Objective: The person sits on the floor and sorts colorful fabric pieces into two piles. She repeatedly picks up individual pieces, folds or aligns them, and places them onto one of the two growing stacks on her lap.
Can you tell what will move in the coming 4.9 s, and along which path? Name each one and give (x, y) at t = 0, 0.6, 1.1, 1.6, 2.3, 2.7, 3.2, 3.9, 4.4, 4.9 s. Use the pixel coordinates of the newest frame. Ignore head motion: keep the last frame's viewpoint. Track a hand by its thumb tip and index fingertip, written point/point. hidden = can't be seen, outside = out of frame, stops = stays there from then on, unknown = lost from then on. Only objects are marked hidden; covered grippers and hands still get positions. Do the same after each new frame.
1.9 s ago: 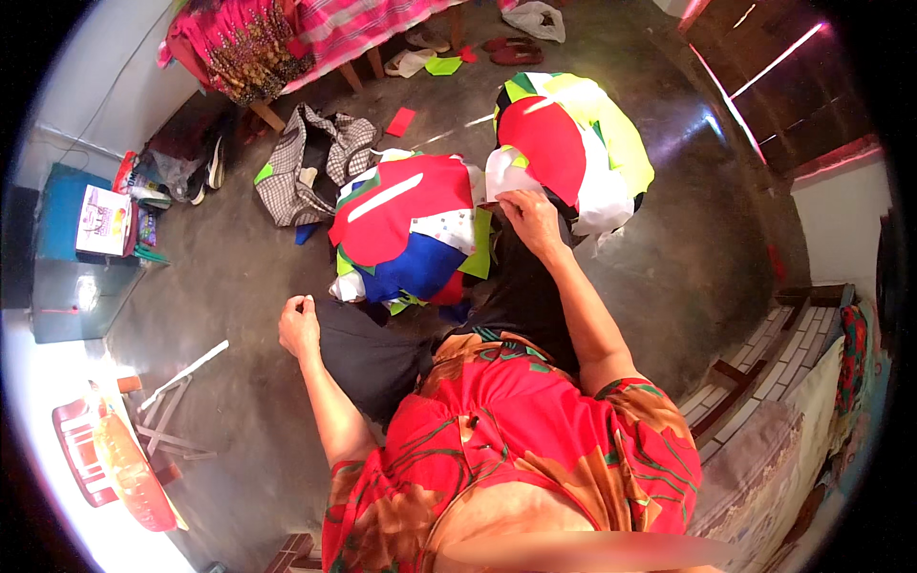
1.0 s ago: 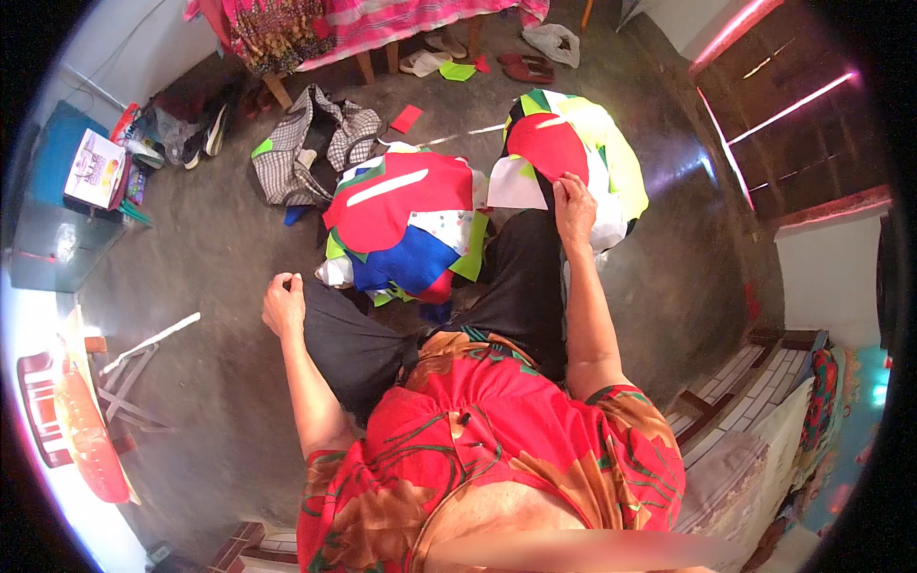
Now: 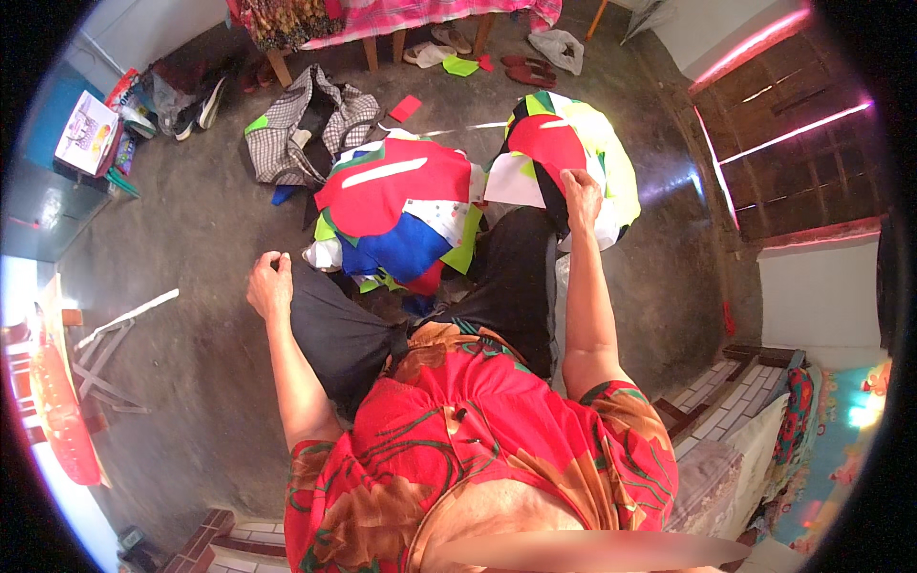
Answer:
red fabric piece: (549, 146) (549, 149) (549, 149) (550, 141) (402, 104) (400, 166) (405, 171) (387, 182) stops
right hand: (563, 172)/(567, 174) (539, 191)/(553, 180) (544, 186)/(556, 182) (564, 166)/(571, 165) (430, 72)/(419, 77) (414, 179)/(413, 176) (427, 193)/(431, 182) (406, 244)/(401, 210) (566, 168)/(571, 153) (592, 174)/(606, 177)

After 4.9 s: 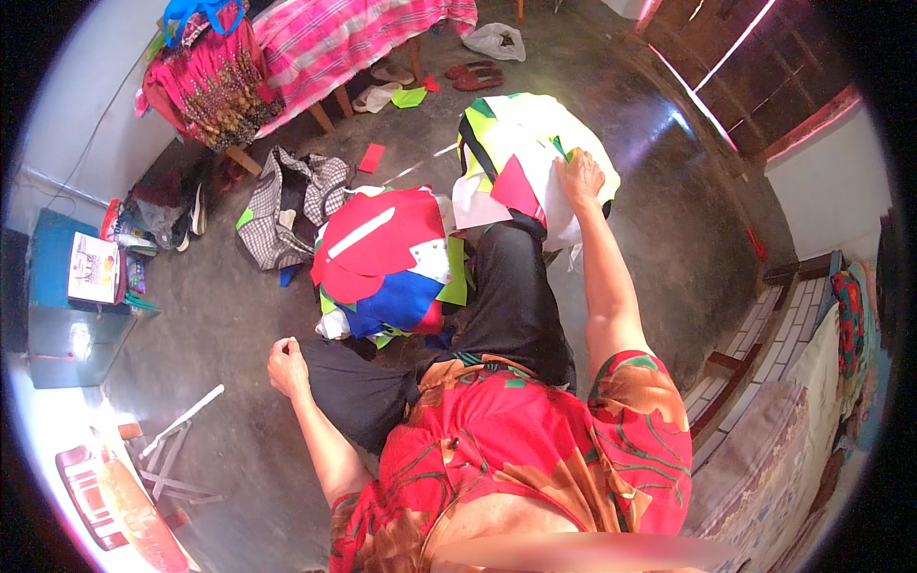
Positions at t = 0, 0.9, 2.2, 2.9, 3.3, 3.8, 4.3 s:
wide neon green fabric piece: (587, 149) (595, 152) (421, 245) (421, 254) (423, 252) stops
right hand: (557, 160)/(573, 157) (613, 150)/(610, 150) (448, 240)/(453, 231) (436, 263)/(429, 230) (426, 279)/(417, 246) (537, 144)/(544, 122) (545, 129)/(549, 130)

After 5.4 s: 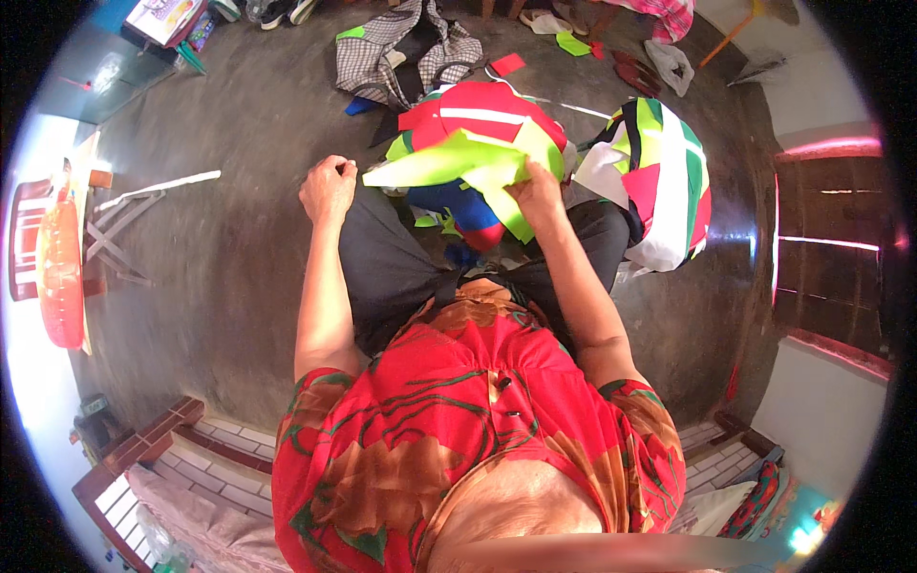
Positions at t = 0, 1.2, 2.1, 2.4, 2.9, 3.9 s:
long neon green fabric piece: (451, 163) (457, 178) (467, 183) stops
long white fabric piece: (669, 208) (669, 208) (669, 208) (673, 213) (683, 218) (606, 196)
left hand: (350, 165)/(343, 167) (346, 164)/(338, 165) (341, 164)/(334, 164) (341, 164)/(333, 164) (344, 165)/(336, 166) (542, 233)/(549, 238)
right hand: (531, 156)/(520, 150) (484, 220)/(477, 184) (661, 251)/(679, 251) (661, 246)/(680, 253) (680, 245)/(677, 240) (574, 238)/(573, 216)

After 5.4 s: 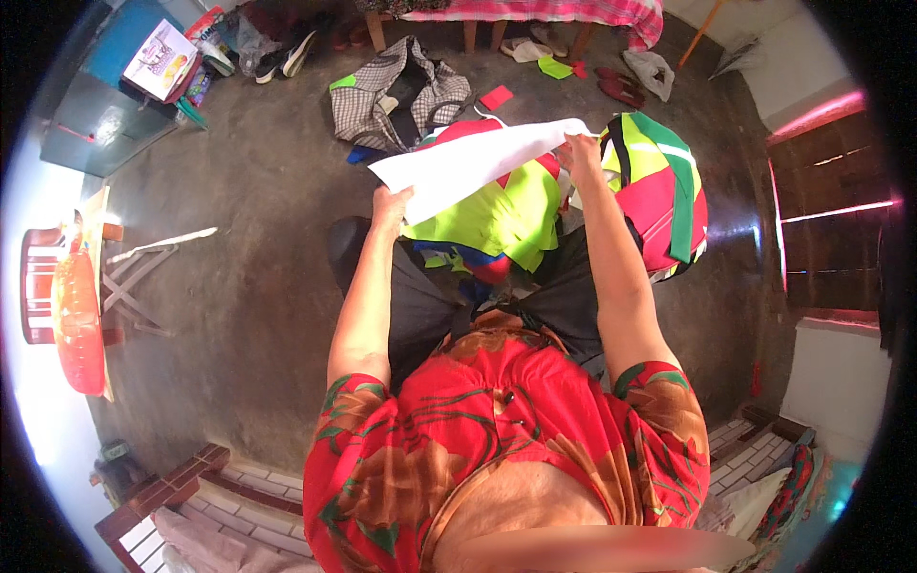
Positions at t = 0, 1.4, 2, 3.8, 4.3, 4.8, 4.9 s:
dark green fabric piece: (652, 130) (652, 130) (662, 143) (483, 119) (450, 138) stops
left hand: (414, 188)/(412, 181) (424, 225)/(438, 203) (426, 229)/(439, 204) (464, 108)/(461, 96) (440, 155)/(445, 144) (449, 150)/(453, 146) (451, 136)/(453, 132)
right hand: (563, 135)/(566, 130) (679, 200)/(687, 192) (696, 178)/(699, 179) (583, 251)/(586, 247) stops

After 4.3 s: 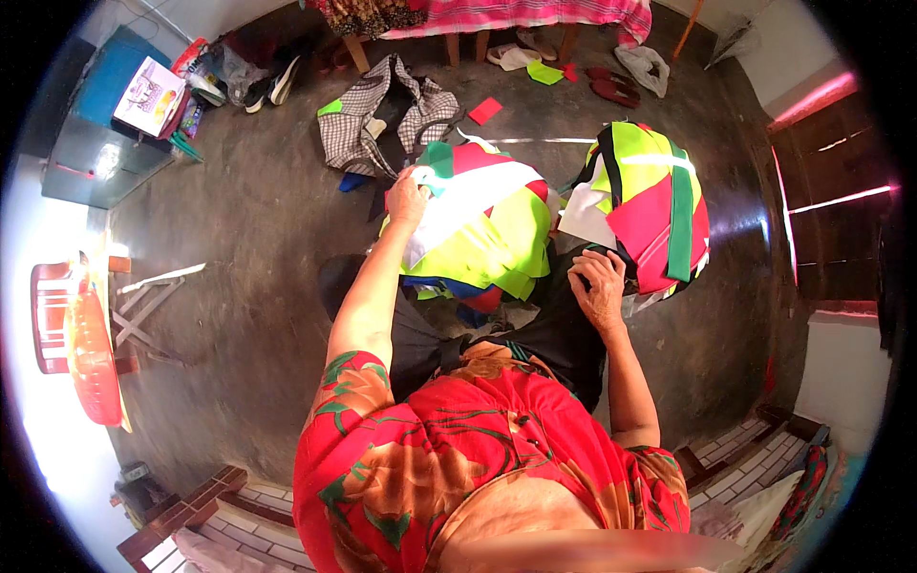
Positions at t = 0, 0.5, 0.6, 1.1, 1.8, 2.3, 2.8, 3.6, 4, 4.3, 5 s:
dark green fabric piece: (436, 162) (438, 159) (440, 157) (456, 111) (435, 180) (438, 180) (426, 185) (423, 177) (432, 172) (433, 176) (437, 184)
left hand: (423, 184)/(428, 172) (432, 179)/(435, 175) (432, 164)/(434, 159) (443, 108)/(446, 97) (412, 213)/(414, 208) (420, 190)/(410, 175) (399, 185)/(388, 178) (454, 178)/(449, 172) (474, 186)/(465, 171) (540, 214)/(542, 197) unknown

